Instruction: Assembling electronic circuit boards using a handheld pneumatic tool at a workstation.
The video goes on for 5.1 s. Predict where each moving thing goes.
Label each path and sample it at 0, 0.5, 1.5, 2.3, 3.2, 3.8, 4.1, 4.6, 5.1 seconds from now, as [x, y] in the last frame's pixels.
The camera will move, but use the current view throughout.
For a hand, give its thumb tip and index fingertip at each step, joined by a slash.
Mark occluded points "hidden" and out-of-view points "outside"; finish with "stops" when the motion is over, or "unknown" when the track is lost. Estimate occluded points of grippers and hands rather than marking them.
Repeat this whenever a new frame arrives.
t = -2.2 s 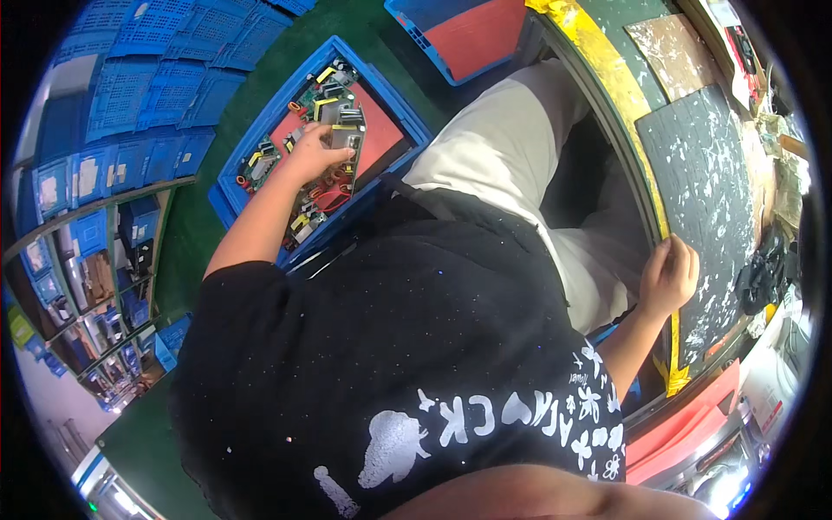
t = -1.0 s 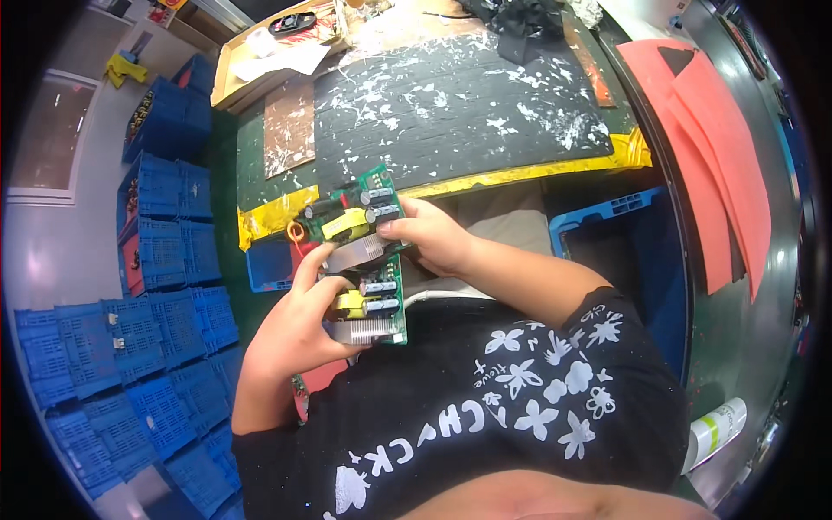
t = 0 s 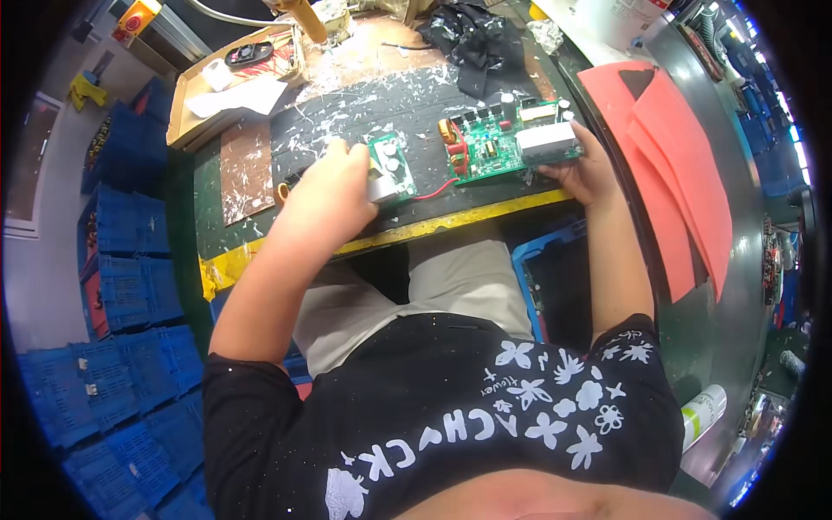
green circuit board with heatsink: [361, 175] [358, 177] [350, 193] stops
green circuit board with heatsink: [510, 140] [511, 141] [419, 150] stops
pneumatic glue dispenser with orange barrel: [306, 17] [306, 17] [341, 28] [286, 138] [309, 132] [293, 136] [295, 132] stops
left hand: [358, 205]/[355, 173] [391, 200]/[381, 157] [268, 211]/[260, 208] [295, 214]/[287, 203] [287, 219]/[286, 210] [284, 220]/[283, 211] [284, 218]/[285, 211] stops
right hand: [572, 123]/[543, 122] [574, 117]/[560, 130] [333, 47]/[315, 20] [273, 119]/[259, 97] [302, 106]/[282, 65] [283, 115]/[269, 75] [292, 116]/[275, 69] [296, 132]/[271, 83] [294, 147]/[276, 100]

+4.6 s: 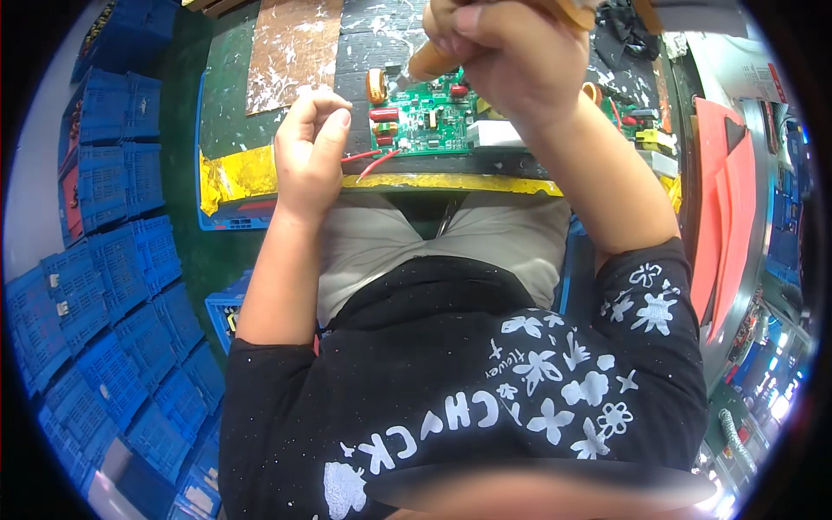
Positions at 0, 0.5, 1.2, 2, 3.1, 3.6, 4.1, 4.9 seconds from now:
pneumatic glue dispenser with orange barrel: [487, 23] [481, 22] [535, 58] [539, 63] [486, 49] [494, 41] [512, 21] [348, 38]
left hand: [344, 113]/[345, 108] [342, 114]/[345, 109] [342, 117]/[346, 116] [344, 116]/[347, 121] [387, 108]/[374, 82] [380, 107]/[375, 78] [386, 108]/[377, 81] [390, 110]/[383, 78]
right hand: [457, 16]/outside [440, 35]/outside [468, 67]/outside [477, 96]/outside [462, 67]/outside [413, 73]/outside [438, 59]/outside [290, 59]/[289, 40]

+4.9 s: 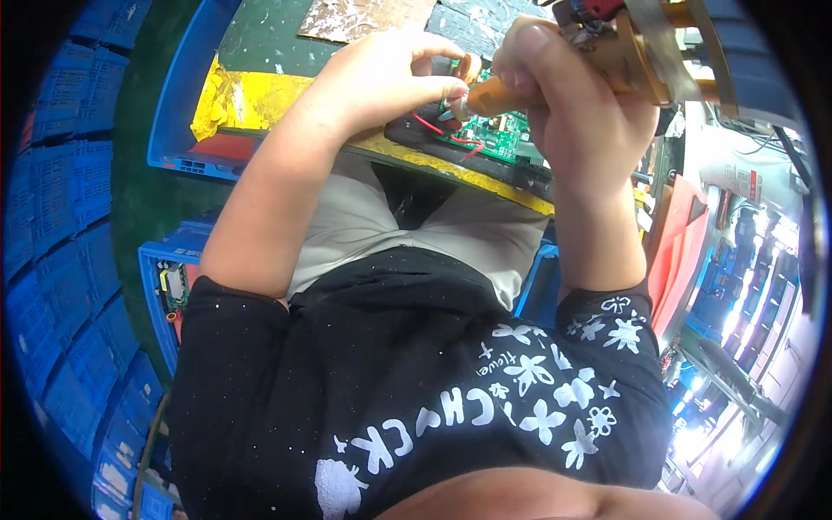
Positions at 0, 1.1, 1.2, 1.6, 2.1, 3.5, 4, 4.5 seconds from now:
pneumatic glue dispenser with orange barrel: [605, 58] [591, 46] [598, 50] [667, 106] [657, 138] [677, 136] [687, 132] [666, 118]
left hand: [456, 96]/[452, 62] [454, 94]/[451, 62] [454, 92]/[451, 62] [459, 96]/[451, 63] [446, 88]/[444, 58] [420, 79]/[422, 59] [430, 79]/[431, 59] [422, 78]/[425, 60]
right hand: [523, 17]/[535, 3] [509, 32]/outside [507, 33]/outside [606, 73]/[599, 49] [590, 116]/[664, 94] [627, 112]/[660, 55] [630, 95]/[698, 87] [615, 92]/[646, 38]

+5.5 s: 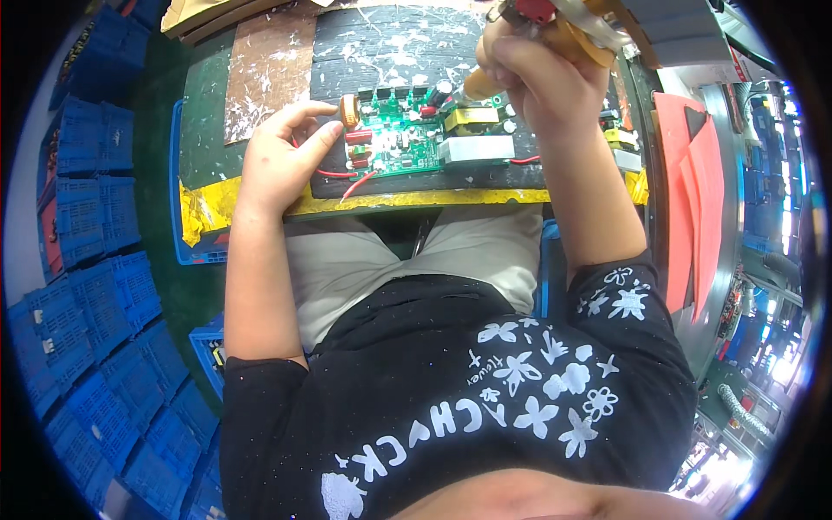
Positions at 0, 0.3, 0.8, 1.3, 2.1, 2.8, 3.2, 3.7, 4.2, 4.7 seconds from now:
pneumatic glue dispenser with orange barrel: [562, 32] [562, 14] [533, 1] [620, 49] [563, 21] [553, 15] [635, 92] [633, 104] [611, 48] [541, 10]
left hand: [336, 131]/[334, 115] [335, 131]/[335, 118] [330, 130]/[329, 116] [321, 128]/[322, 115] stops
right hand: [495, 47]/outside [498, 28]/outside [477, 20]/outside [566, 52]/outside [501, 34]/outside [495, 31]/outside [568, 104]/[550, 53] [556, 99]/[566, 48] [562, 39]/outside [506, 121]/[537, 42]

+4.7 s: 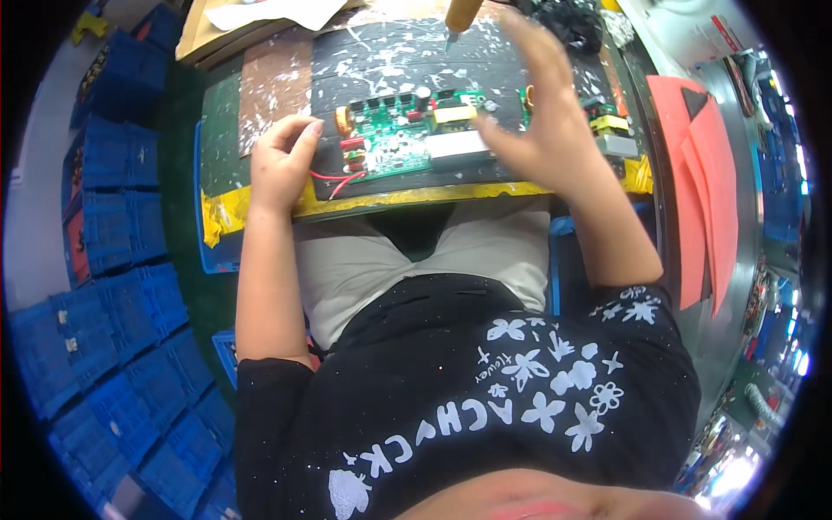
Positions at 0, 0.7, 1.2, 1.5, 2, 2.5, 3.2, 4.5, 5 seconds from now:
green circuit board with heatsink: [419, 133] [550, 202] [558, 229] [546, 225] [548, 227] [572, 234] hidden hidden hidden
green circuit board with heatsink: [585, 125] [585, 125] [585, 125] [585, 125] [585, 125] [585, 125] [552, 89] [457, 143] [456, 136]
left hand: [318, 128]/[320, 125] [227, 101]/[259, 94] [218, 97]/[248, 93] [216, 102]/[245, 99] [215, 99]/[245, 97] [238, 108]/[249, 104] [112, 303]/[116, 266] unknown
right hand: [484, 112]/[499, 33] [571, 232]/[576, 190] [554, 249]/[570, 242] [542, 242]/[555, 234] [540, 244]/[555, 233] [593, 205]/[603, 182] [597, 116]/[592, 71] [496, 171]/[495, 117] outside

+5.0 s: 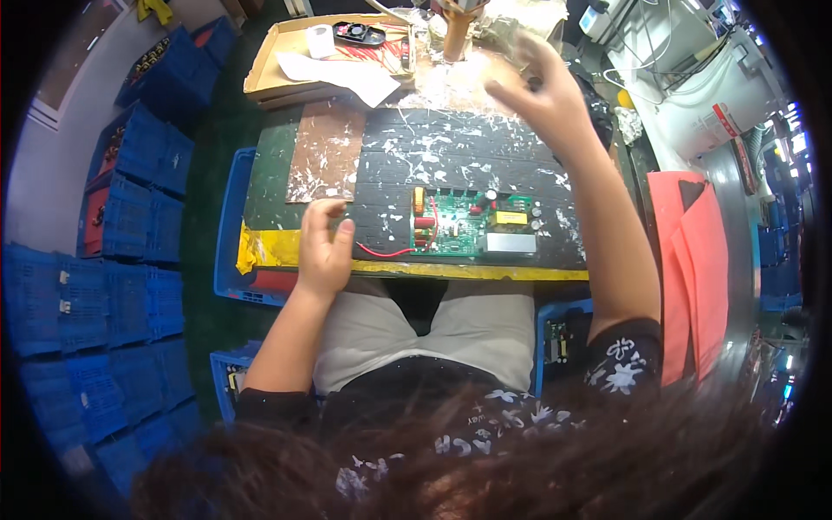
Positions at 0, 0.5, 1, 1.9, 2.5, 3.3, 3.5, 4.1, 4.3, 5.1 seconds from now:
pneumatic glue dispenser with orange barrel: [458, 19] [462, 41] [507, 119] [507, 130] [506, 130] [527, 146] [517, 141] [534, 139] [536, 143] [500, 151]
left hand: [343, 222]/[339, 205] [350, 223]/[340, 209] [411, 233]/[415, 224] [402, 239]/[405, 233] stops
right hand: [482, 98]/[509, 48] [422, 67]/[421, 51] [455, 144]/[441, 92] [466, 151]/[454, 95] [468, 151]/[463, 90] [497, 163]/[491, 89] [488, 158]/[483, 89] [515, 159]/[511, 87] [513, 162]/[509, 92] [487, 167]/[489, 94]

